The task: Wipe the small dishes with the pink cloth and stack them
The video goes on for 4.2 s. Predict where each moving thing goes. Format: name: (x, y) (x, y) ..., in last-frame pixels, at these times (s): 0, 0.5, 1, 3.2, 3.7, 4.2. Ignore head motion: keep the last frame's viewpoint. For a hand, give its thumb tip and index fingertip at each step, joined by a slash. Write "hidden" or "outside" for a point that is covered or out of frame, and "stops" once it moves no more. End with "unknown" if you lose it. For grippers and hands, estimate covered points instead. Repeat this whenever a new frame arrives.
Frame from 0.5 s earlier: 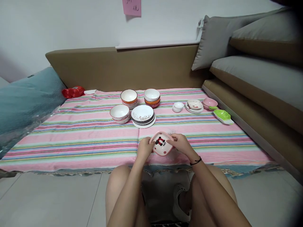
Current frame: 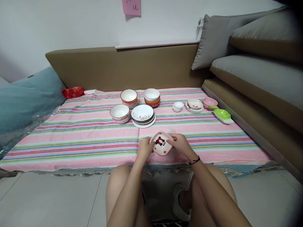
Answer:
square pink cartoon dish: (162, 143) (162, 143) (165, 142) hidden (195, 101) hidden
left hand: (154, 143)/(156, 143) (155, 143)/(157, 143) (159, 144)/(162, 144) (159, 162)/(155, 139) (159, 159)/(155, 138) (159, 163)/(155, 139)

